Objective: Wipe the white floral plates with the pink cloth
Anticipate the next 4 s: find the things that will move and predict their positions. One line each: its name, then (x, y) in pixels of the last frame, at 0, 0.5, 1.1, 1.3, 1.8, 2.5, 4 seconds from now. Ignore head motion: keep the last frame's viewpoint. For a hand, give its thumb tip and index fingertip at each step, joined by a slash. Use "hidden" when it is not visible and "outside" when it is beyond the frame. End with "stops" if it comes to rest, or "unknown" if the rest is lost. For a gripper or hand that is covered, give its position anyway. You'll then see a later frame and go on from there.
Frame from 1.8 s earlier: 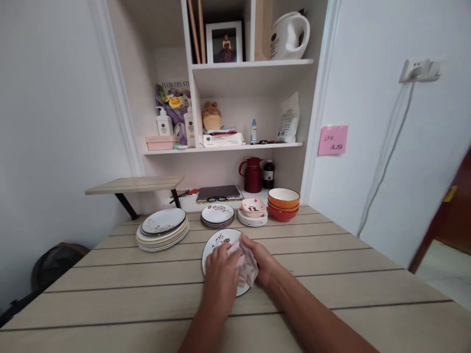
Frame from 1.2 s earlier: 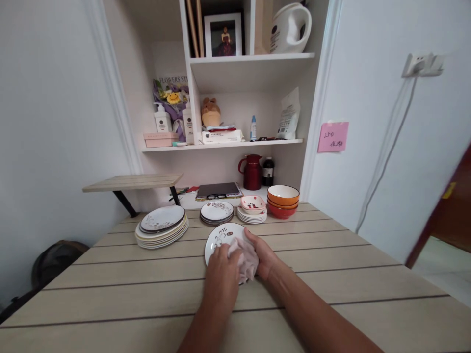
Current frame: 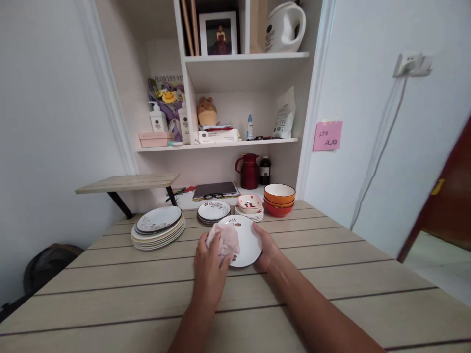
white floral plate: (237, 241) (227, 254) (229, 255) (228, 253) (232, 250) (230, 252) (227, 255)
pink cloth: (225, 239) (244, 257) (238, 252) (245, 258) (224, 242) (220, 242) (227, 241)
left hand: (223, 254)/(220, 235) (233, 264)/(247, 257) (228, 260)/(237, 253) (236, 267)/(247, 258) (216, 256)/(221, 248) (213, 255)/(218, 245) (226, 256)/(223, 236)
right hand: (250, 223)/(236, 227) (239, 230)/(226, 240) (239, 229)/(226, 237) (239, 230)/(226, 239) (243, 227)/(230, 235) (242, 227)/(229, 235) (237, 230)/(224, 237)

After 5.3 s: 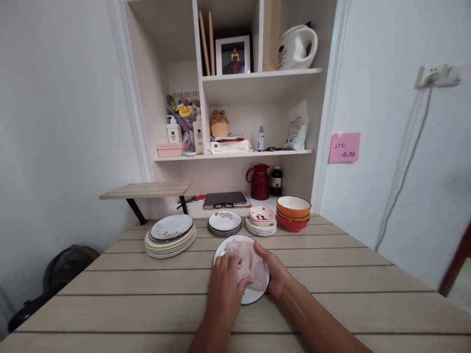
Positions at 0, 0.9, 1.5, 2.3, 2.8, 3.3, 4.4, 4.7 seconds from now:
white floral plate: (241, 269) (242, 263) (242, 261) (238, 266) (238, 269) (239, 263) (238, 276) (237, 280)
pink cloth: (249, 264) (255, 268) (237, 264) (234, 263) (242, 261) (255, 273) (235, 263) (230, 257)
left hand: (245, 278)/(243, 262) (251, 283)/(255, 269) (234, 276)/(234, 264) (235, 272)/(230, 264) (236, 273)/(233, 251) (249, 284)/(251, 264) (230, 268)/(240, 252) (224, 261)/(221, 248)

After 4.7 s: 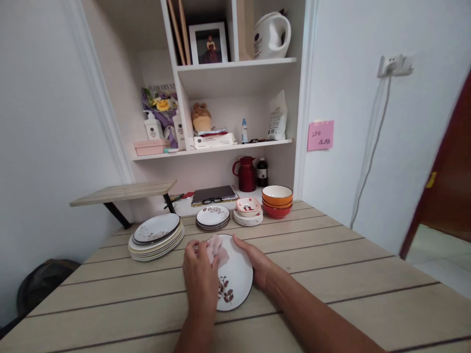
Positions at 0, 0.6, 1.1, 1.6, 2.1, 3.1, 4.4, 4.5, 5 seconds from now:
white floral plate: (226, 273) (226, 256) (227, 267) (225, 264) (227, 264) (224, 260) (218, 261) stops
pink cloth: (218, 252) (237, 266) (225, 258) (241, 264) (232, 264) (223, 262) (221, 262) (216, 269) (226, 260)
left hand: (212, 256)/(209, 244) (233, 276)/(243, 268) (220, 263)/(224, 247) (234, 276)/(244, 261) (232, 257)/(228, 244) (206, 250)/(221, 244) (203, 250)/(216, 243) (203, 249)/(218, 244) (204, 249)/(220, 242)
right hand: (232, 237)/(220, 249) (240, 230)/(225, 243) (236, 233)/(223, 244) (235, 237)/(224, 249) (235, 238)/(227, 246) (236, 239)/(244, 221) (226, 280)/(222, 264) (220, 284)/(215, 266) (226, 274)/(225, 259)

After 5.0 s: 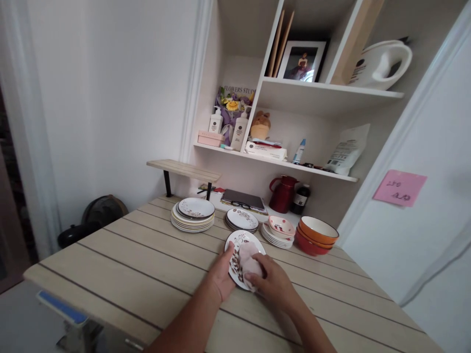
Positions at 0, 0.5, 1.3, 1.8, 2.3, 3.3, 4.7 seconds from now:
white floral plate: (245, 260) (249, 266) (251, 268) (250, 264) (251, 265) (250, 262) (252, 267)
pink cloth: (250, 262) (251, 245) (257, 247) (242, 261) (256, 270) (243, 264) (247, 267)
left hand: (235, 242)/(249, 244) (236, 242)/(255, 247) (239, 245)/(255, 248) (238, 241)/(255, 248) (242, 243)/(255, 248) (240, 243)/(251, 247) (241, 243)/(256, 251)
right hand: (249, 274)/(249, 260) (251, 261)/(249, 245) (262, 264)/(255, 249) (247, 276)/(234, 254) (259, 277)/(248, 258) (247, 276)/(236, 254) (252, 279)/(239, 262)

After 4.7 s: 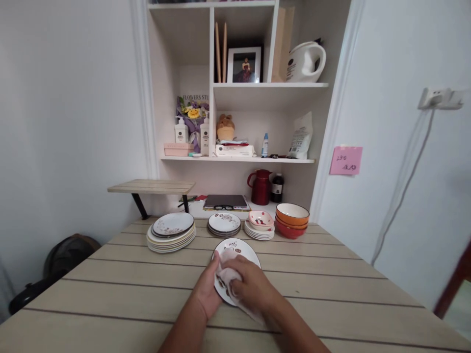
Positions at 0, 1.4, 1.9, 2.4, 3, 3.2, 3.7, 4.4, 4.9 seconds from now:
pink cloth: (230, 274) (239, 281) (248, 270) (232, 282) (232, 283) (235, 273) (239, 284) (246, 284) (239, 268)
right hand: (237, 285)/(222, 272) (238, 275)/(232, 262) (251, 265)/(243, 251) (236, 281)/(222, 261) (238, 287)/(223, 272) (239, 273)/(227, 254) (242, 286)/(229, 272) (249, 283)/(239, 272) (244, 270)/(233, 254)

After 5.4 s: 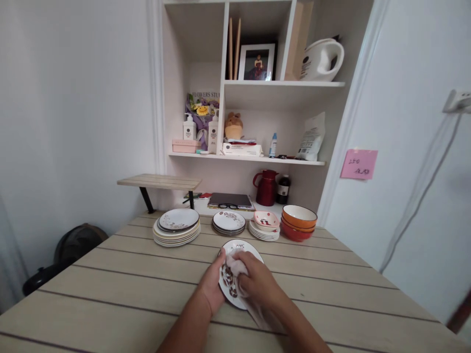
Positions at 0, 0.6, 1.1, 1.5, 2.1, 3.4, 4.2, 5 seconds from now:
white floral plate: (242, 275) (243, 278) (245, 278) (245, 282) (247, 284) (251, 293) (252, 295) (255, 301)
pink cloth: (241, 275) (252, 280) (247, 264) (248, 290) (255, 290) (247, 279) (246, 278) (245, 276)
left hand: (230, 249)/(244, 254) (233, 252)/(246, 256) (233, 252)/(245, 254) (234, 253)/(245, 258) (235, 255)/(246, 259) (237, 255)/(247, 260) (239, 256)/(248, 263) (241, 257)/(249, 264)
right hand: (245, 280)/(233, 264) (254, 277)/(244, 265) (251, 267)/(241, 249) (249, 286)/(238, 272) (254, 279)/(245, 264) (249, 270)/(241, 257) (248, 269)/(241, 257) (249, 268)/(238, 253)

